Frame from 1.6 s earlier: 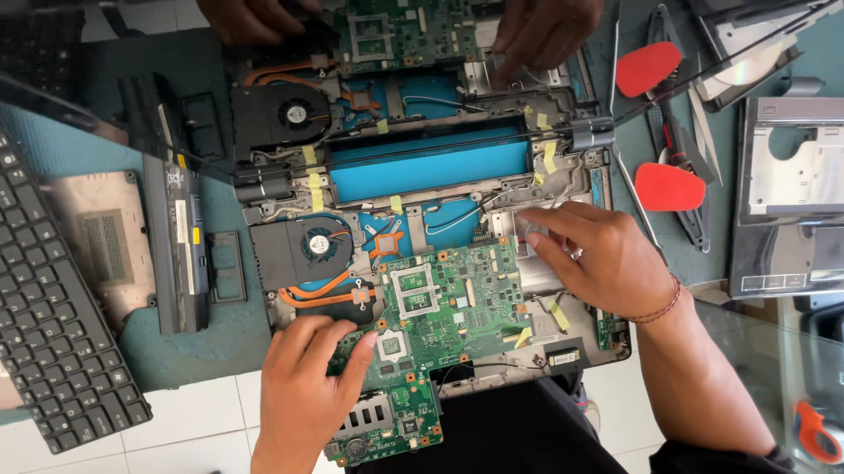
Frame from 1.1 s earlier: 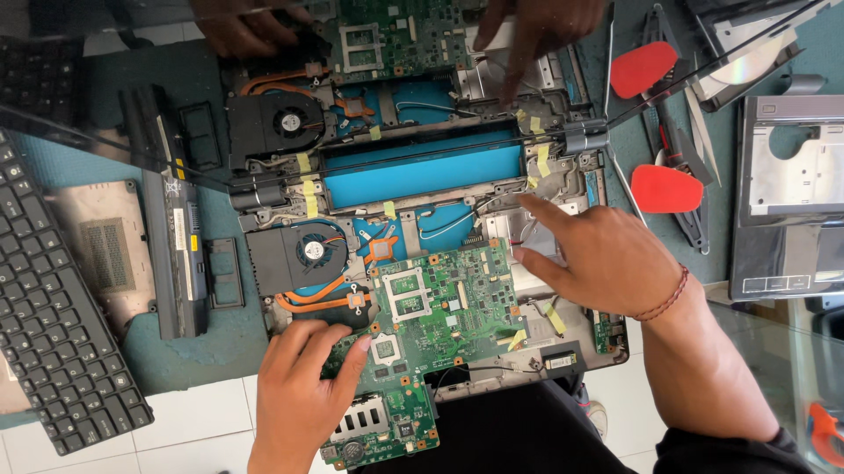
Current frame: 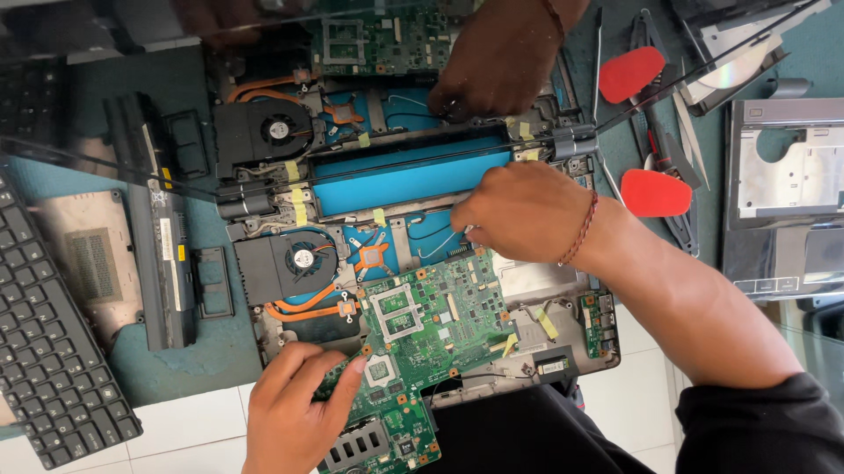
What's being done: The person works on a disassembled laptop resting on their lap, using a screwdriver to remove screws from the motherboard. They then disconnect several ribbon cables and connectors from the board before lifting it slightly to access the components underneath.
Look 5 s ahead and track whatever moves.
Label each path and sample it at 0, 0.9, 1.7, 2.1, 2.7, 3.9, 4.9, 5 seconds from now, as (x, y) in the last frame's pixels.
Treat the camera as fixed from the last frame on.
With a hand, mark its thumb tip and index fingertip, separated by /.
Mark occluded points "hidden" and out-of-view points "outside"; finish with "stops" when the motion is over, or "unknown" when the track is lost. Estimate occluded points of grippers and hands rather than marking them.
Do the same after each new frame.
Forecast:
green laptop motherboard: (405, 358) (400, 351) (401, 347) (397, 342) (396, 342) (397, 342) (394, 334) (395, 334)
thin black and white wires: (446, 238) (449, 228) (452, 228) (455, 226) (455, 225) (458, 220) (450, 220) (450, 220)
left hand: (359, 369)/(348, 360) (355, 355)/(343, 350) (354, 350)/(339, 349) (351, 347)/(337, 343) (351, 346)/(335, 346) (350, 350)/(334, 342) (359, 379)/(332, 323) (368, 411)/(337, 324)
right hand: (477, 235)/(479, 235) (484, 224)/(472, 212) (491, 232)/(476, 227) (496, 234)/(482, 234) (495, 233)/(480, 228) (528, 191)/(513, 188) (502, 295)/(498, 259) (499, 302)/(495, 268)

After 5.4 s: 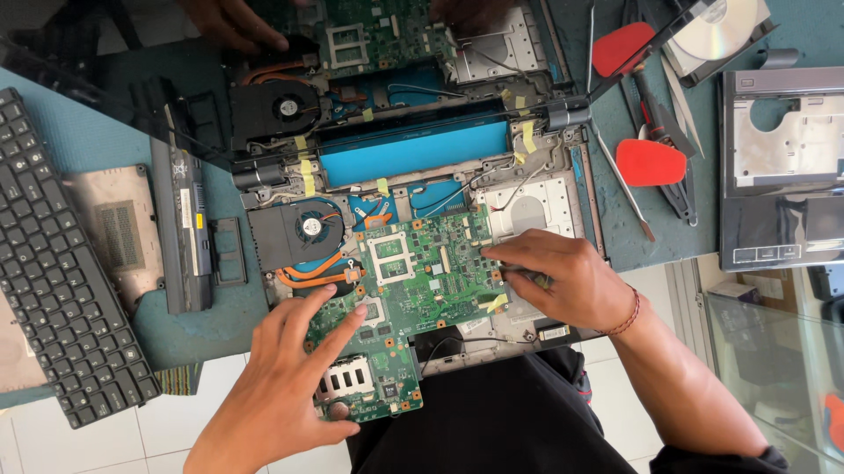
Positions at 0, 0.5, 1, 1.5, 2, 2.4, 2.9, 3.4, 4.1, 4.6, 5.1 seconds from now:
green laptop motherboard: (398, 302) (393, 301) (410, 329) (402, 319) (394, 320) (398, 313) (385, 301) (387, 296) stops
left hand: (354, 425)/(364, 310) (324, 468)/(355, 327) outside/(345, 344) (344, 393)/(355, 363) (263, 360)/(317, 328) (288, 354)/(297, 323) (261, 348)/(284, 308) (266, 348)/(283, 311) (289, 335)/(283, 305) (290, 335)/(281, 303) (290, 336)/(272, 297)
right hand: (509, 272)/(488, 252) (522, 264)/(498, 245) (521, 259)/(510, 239) (525, 280)/(506, 269) (496, 337)/(495, 296) (494, 322)/(493, 293) (487, 302)/(481, 259) (472, 200)/(462, 191) (461, 194)/(462, 189) (455, 194)/(457, 192) (491, 241)/(495, 217)

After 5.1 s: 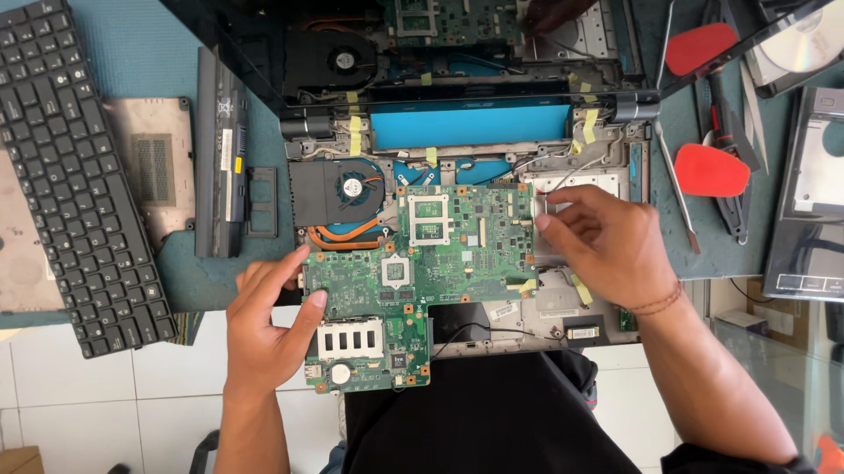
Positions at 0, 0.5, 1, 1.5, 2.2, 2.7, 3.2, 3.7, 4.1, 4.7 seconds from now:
left hand: (320, 294)/(305, 252) (319, 292)/(314, 262) (322, 282)/(321, 263) (323, 288)/(321, 267) (324, 281)/(321, 263) (324, 281)/(321, 265) (323, 283)/(322, 269) (323, 283)/(320, 269) (320, 275)/(320, 263) (314, 262)/(310, 252)
right hand: (538, 227)/(545, 204) (526, 236)/(536, 222) (541, 168)/(530, 162) (519, 167)/(523, 174) (596, 173)/(578, 162) (564, 196)/(554, 155) (529, 168)/(534, 179) (517, 179)/(526, 189) (541, 256)/(539, 207) (522, 235)/(523, 181)

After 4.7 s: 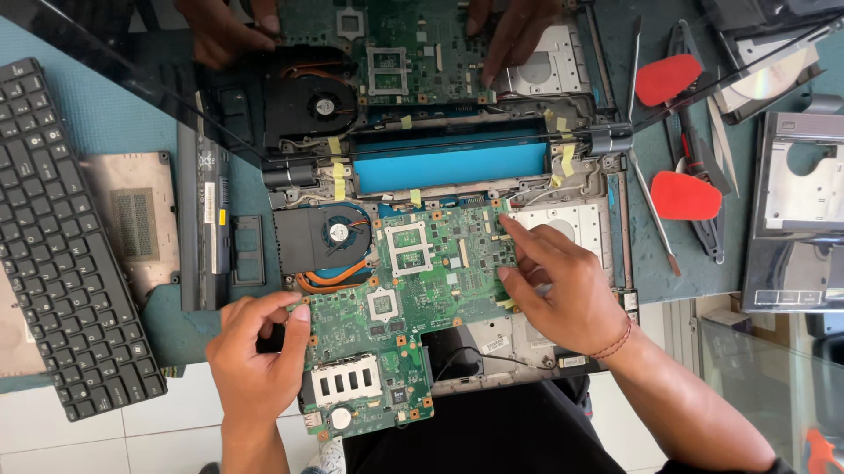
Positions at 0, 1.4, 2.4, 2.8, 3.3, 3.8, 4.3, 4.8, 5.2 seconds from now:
green laptop motherboard: (409, 296) (403, 287) stops
left hand: (302, 310)/(297, 300) (241, 310)/(272, 301) (251, 304)/(278, 298) (266, 293)/(281, 304) (347, 421)/(288, 333) (346, 414)/(297, 346) (347, 422)/(285, 361) (341, 422)/(288, 357) (334, 424)/(285, 354)
right hand: (507, 271)/(505, 218) (496, 266)/(498, 211) (478, 276)/(504, 204) stops

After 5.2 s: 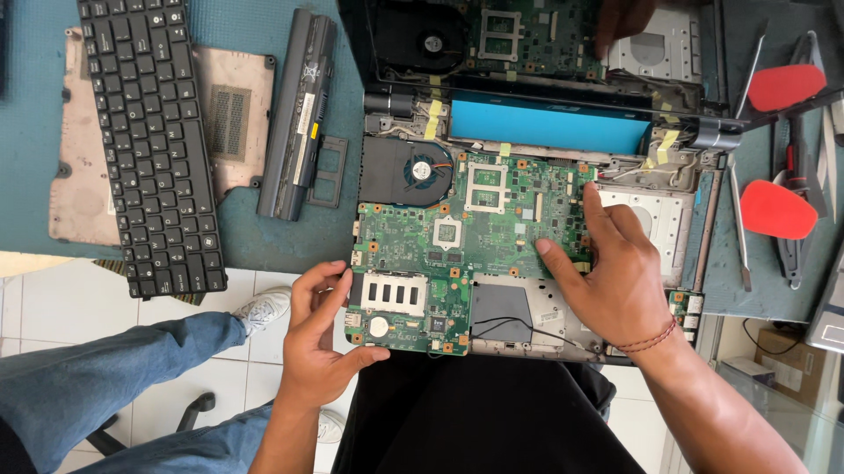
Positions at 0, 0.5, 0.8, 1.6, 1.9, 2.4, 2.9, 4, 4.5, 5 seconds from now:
left hand: (384, 352)/(350, 275) (387, 349)/(354, 276) (384, 347)/(353, 276) (386, 342)/(356, 273) (390, 338)/(362, 276) (389, 335)/(361, 271) (411, 325)/(373, 258) (563, 283)/(600, 215) (562, 281)/(594, 227) (565, 280)/(593, 226)
right hand: (546, 248)/(591, 183) (544, 250)/(592, 183) (534, 258)/(590, 183) (531, 257)/(588, 185) (529, 255)/(584, 185) (531, 258)/(585, 183) (570, 254)/(588, 199) (596, 240)/(582, 228) (599, 260)/(592, 247) (590, 285)/(586, 283)

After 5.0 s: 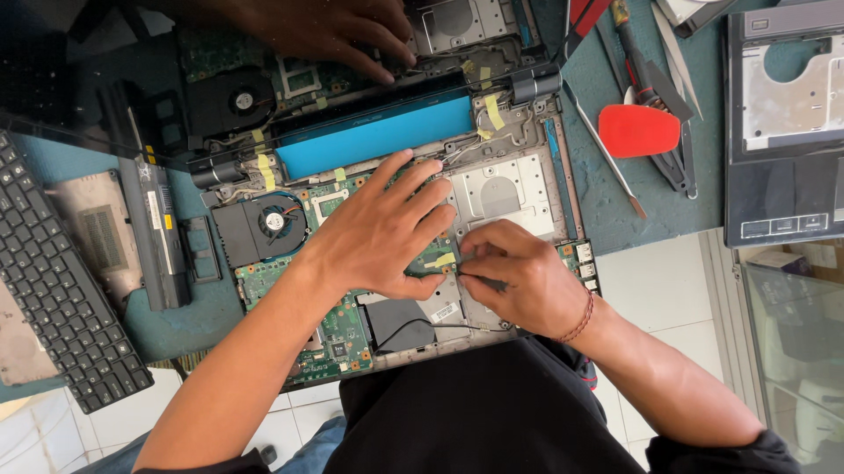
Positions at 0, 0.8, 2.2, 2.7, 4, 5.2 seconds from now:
left hand: (441, 276)/(446, 216) (437, 276)/(442, 219) (418, 272)/(427, 229) (249, 349)/(235, 340) (262, 384)/(241, 365) (339, 377)/(331, 378)
right hand: (464, 273)/(460, 272) (468, 304)/(486, 296) (448, 223)/(434, 198) (435, 249)/(422, 194) (432, 245)/(410, 218) (400, 345)/(404, 338)

